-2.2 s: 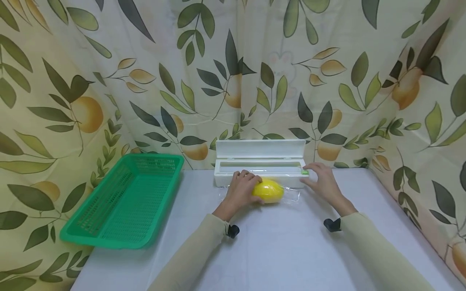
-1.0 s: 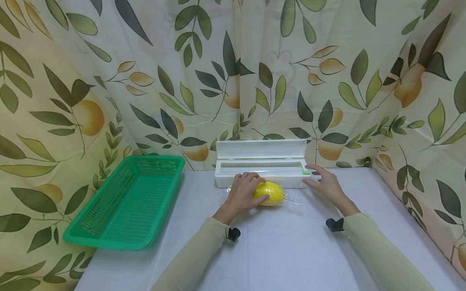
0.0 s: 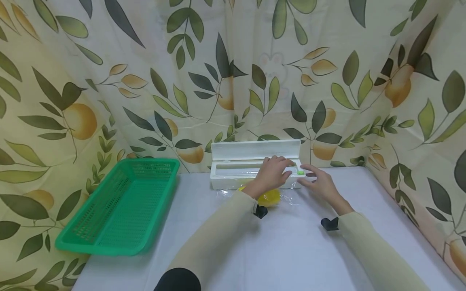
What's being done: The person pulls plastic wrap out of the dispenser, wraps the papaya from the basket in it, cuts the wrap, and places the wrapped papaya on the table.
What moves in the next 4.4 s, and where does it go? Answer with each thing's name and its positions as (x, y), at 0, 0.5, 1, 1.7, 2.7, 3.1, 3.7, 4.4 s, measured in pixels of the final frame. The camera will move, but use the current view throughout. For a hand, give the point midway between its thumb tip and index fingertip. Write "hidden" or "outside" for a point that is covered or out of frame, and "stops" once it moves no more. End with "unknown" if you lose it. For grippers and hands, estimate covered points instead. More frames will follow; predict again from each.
green sliding cutter: (301, 172) (300, 172) (301, 172) (300, 172) (297, 173) (280, 172) (242, 173) (213, 174)
left hand: (301, 169) (310, 172) (310, 173) (309, 173) (305, 173) (289, 174) (251, 173) (222, 173)

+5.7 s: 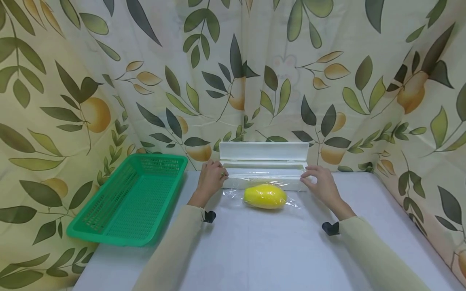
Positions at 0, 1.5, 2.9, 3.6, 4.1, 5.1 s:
yellow papaya: (265, 196) (267, 208) (266, 212) stops
sheet of clear plastic wrap: (264, 189) (267, 202) (265, 211) stops
left hand: (236, 177) (234, 191) (234, 208) (233, 208) (232, 207) (252, 194)
right hand: (309, 178) (315, 193) (309, 218) (307, 221) (310, 220) (298, 196)

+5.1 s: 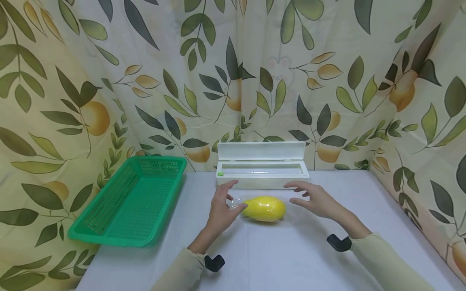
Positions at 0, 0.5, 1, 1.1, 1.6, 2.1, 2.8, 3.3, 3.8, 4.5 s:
yellow papaya: (264, 209) (265, 209) (265, 209) (266, 209) (264, 210) (265, 219) stops
sheet of clear plastic wrap: (264, 209) (265, 209) (265, 209) (266, 209) (266, 216) (266, 223) (268, 223) (268, 222) stops
left hand: (251, 193) (269, 205) (268, 207) (267, 207) (266, 208) (267, 217) (269, 222) (266, 231) (272, 235) (274, 238)
right hand: (295, 194) (277, 196) (271, 200) (272, 201) (277, 206) (278, 216) (282, 222) (286, 233) (285, 242) (284, 234)

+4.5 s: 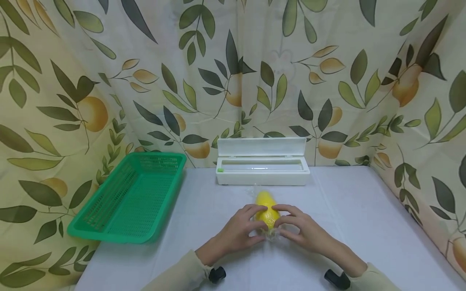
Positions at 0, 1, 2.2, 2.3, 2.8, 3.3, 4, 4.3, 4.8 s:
left hand: (274, 235) (273, 220) (277, 214) (277, 211) (275, 209) (275, 210) (273, 211) (271, 211) (270, 208)
right hand: (285, 231) (283, 213) (281, 214) (281, 214) (279, 207) (280, 209) stops

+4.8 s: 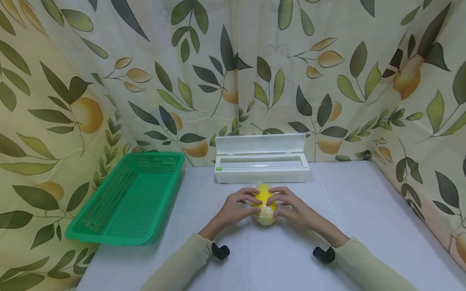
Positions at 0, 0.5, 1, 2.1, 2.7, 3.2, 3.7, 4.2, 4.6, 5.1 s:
left hand: (269, 206) (271, 204) (272, 205) (276, 201) (270, 202) (270, 202) (267, 210) (268, 222) (269, 219) (272, 221)
right hand: (277, 209) (275, 206) (277, 206) (290, 190) (293, 183) (285, 201) (281, 211) (282, 225) (278, 226) (280, 218)

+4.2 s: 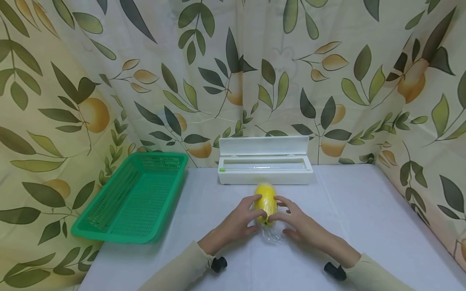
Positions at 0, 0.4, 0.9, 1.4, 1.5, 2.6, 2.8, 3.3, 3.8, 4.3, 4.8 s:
left hand: (271, 223) (272, 220) (275, 222) (275, 216) (275, 216) (272, 206) (273, 202) (273, 201) (273, 200) stops
right hand: (285, 227) (280, 228) (283, 219) (282, 217) (282, 215) (281, 205) stops

